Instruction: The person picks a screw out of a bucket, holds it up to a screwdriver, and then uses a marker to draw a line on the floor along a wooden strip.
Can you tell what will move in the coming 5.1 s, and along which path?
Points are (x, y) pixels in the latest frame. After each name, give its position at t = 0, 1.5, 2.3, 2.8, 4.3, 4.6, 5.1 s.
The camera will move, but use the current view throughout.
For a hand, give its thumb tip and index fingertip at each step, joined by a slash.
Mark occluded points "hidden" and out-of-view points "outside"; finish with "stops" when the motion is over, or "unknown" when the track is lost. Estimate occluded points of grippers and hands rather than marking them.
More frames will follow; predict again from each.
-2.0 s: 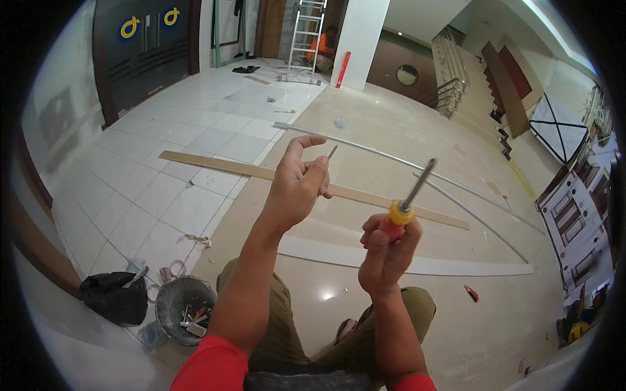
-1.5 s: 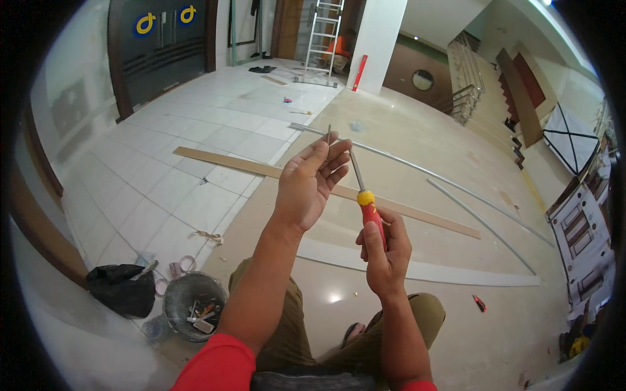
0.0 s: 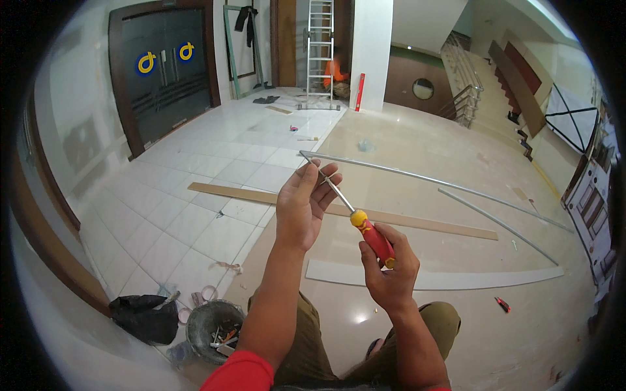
long thin metal screw: (310, 161) (331, 152) (319, 162) (313, 165) (288, 153) (288, 145) (296, 142)
left hand: (310, 168)/(317, 162) (334, 175)/(341, 165) (329, 178)/(313, 146) (318, 172)/(304, 149) (289, 161)/(289, 145) (288, 156)/(295, 150) (295, 155)/(303, 148)
right hand: (364, 245)/(378, 225) (357, 252)/(373, 232) (356, 254)/(369, 233) (358, 252)/(372, 235) (352, 246)/(371, 231) (350, 242)/(372, 227) (358, 243)/(376, 231)

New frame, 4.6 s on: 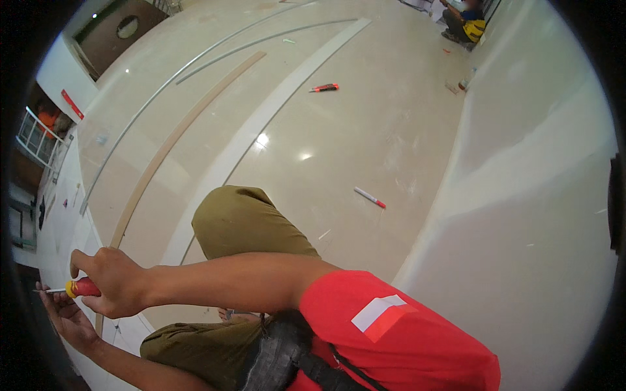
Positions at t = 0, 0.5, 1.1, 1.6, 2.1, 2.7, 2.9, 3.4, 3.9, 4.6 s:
red and yellow screwdriver: (72, 289) (72, 283) (71, 298) (72, 283) (75, 300) (98, 313) (105, 305) (107, 290) (87, 299) (68, 288)
long thin metal screw: (40, 290) (37, 283) (38, 298) (36, 282) (36, 290) (44, 267) (60, 243) (88, 214) (48, 298) (43, 285)
left hand: (46, 297)/(44, 281) (45, 290)/(43, 273) (47, 306)/(45, 290) (47, 293)/(45, 275) (46, 295)/(46, 283) (58, 283)/(62, 268) (72, 265)/(79, 249) (82, 241)/(98, 242) (46, 298)/(55, 293) (46, 281)/(56, 264)
right hand: (93, 299)/(82, 271) (92, 294)/(86, 268) (90, 308)/(83, 283) (93, 295)/(85, 269) (96, 313)/(87, 286) (69, 279)/(68, 253) (68, 259)/(72, 254) (88, 230)/(89, 227) (116, 299)/(121, 297) (94, 300)/(106, 304)

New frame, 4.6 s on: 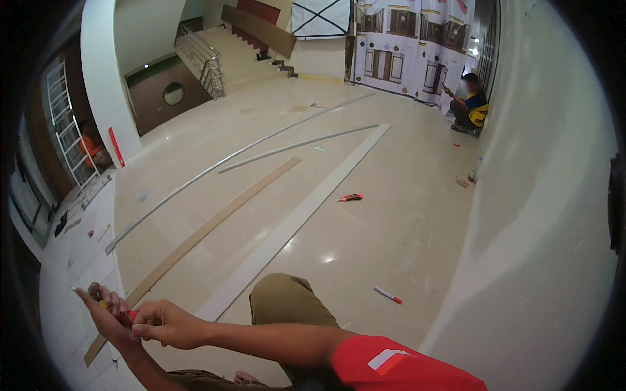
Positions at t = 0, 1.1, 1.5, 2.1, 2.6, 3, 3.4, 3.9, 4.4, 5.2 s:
red and yellow screwdriver: (108, 308) (149, 323) (148, 328) (134, 321) (83, 339) (111, 332) (122, 344) (130, 330) (146, 335) (130, 275)
long thin metal screw: (76, 290) (155, 250) (147, 258) (178, 191) (359, 294) (328, 269) (323, 266) (354, 288) (397, 313) (329, 249)
left hand: (81, 289)/(97, 283) (142, 290)/(161, 300) (139, 294)/(157, 305) (118, 287)/(137, 293) (63, 318)/(67, 310) (97, 303)/(104, 306) (112, 316)/(119, 322) (123, 306)/(130, 310) (146, 303)/(154, 312) (130, 258)/(140, 265)
right hand: (137, 328)/(145, 336) (148, 257)/(148, 263) (142, 273)/(140, 272) (174, 214)/(165, 218) (361, 293)/(360, 292) (329, 270)/(328, 268) (324, 267)/(322, 266) (357, 290)/(356, 289) (399, 316)/(400, 315) (332, 250)/(328, 256)

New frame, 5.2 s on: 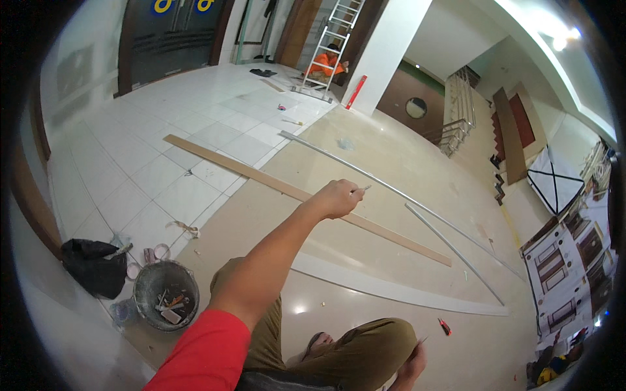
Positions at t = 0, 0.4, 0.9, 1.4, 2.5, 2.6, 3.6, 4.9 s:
red and yellow screwdriver: (342, 196) (299, 206) (263, 207) hidden hidden hidden hidden hidden
long thin metal screw: (422, 342) (436, 206) (430, 252) (415, 247) (411, 242) (410, 243) (356, 201) (353, 215)
left hand: (363, 194)/(354, 202) (315, 200)/(312, 203) (265, 200)/(274, 187) (217, 294)/(215, 293) (231, 287)/(226, 290) (233, 287)/(228, 289) (364, 199)/(359, 190) (355, 200)/(350, 205)
right hand: (421, 345)/(415, 344) (436, 210)/(432, 212) (430, 254)/(425, 258) (415, 251)/(410, 254) (409, 249)/(404, 253) (409, 249)/(404, 253) (356, 215)/(360, 211) (357, 224)/(360, 225)

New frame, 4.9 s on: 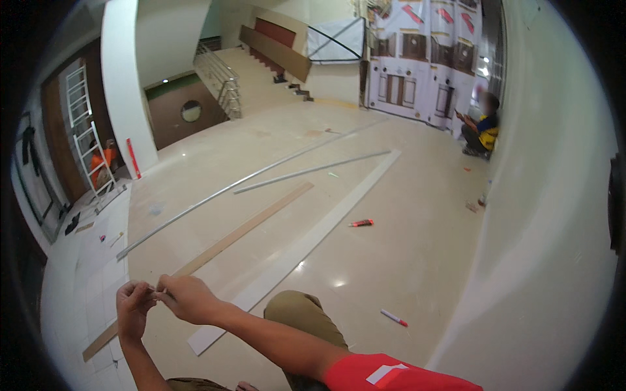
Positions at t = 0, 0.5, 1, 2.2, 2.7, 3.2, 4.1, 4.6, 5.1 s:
long thin metal screw: (154, 291) (177, 316) (190, 343) (204, 344) (204, 344) (194, 344) (156, 310) (160, 317) (331, 283)
left hand: (143, 282)/(147, 287) (151, 296)/(153, 302) (140, 323)/(142, 326) (146, 316)/(148, 320) (145, 315)/(147, 318) (143, 316)/(143, 318) (138, 320)/(140, 324) (141, 315)/(144, 318) (132, 317)/(134, 320)
right hand: (160, 295)/(165, 290) (188, 315)/(191, 311) (200, 337)/(203, 336) (211, 337)/(214, 334) (211, 338)/(212, 336) (202, 339)/(202, 335) (166, 317)/(155, 303) (169, 322)/(165, 314) (341, 289)/(340, 290)

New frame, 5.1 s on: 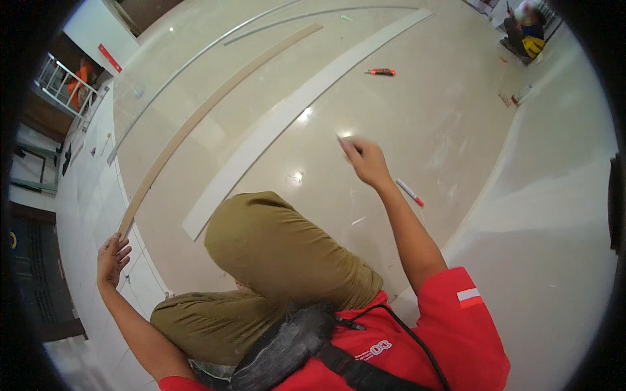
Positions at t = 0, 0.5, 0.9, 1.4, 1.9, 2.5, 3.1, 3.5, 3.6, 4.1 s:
long thin metal screw: (341, 140) (366, 202) (354, 153) (375, 173) (426, 228) (406, 198) (402, 198) (375, 227) (378, 222) (385, 217)
left hand: (116, 231)/(121, 231) (116, 227)/(120, 226) (117, 228)/(120, 229) (118, 227)/(120, 226) (114, 221)/(117, 218) stops
right hand: (353, 149)/(352, 150) (367, 203)/(364, 201) (355, 156)/(354, 153) (376, 176)/(375, 173) (428, 231)/(428, 229) (405, 199)/(406, 196) (401, 200)/(402, 197) (374, 230)/(375, 227) (380, 223)/(381, 219) (383, 221)/(384, 218)

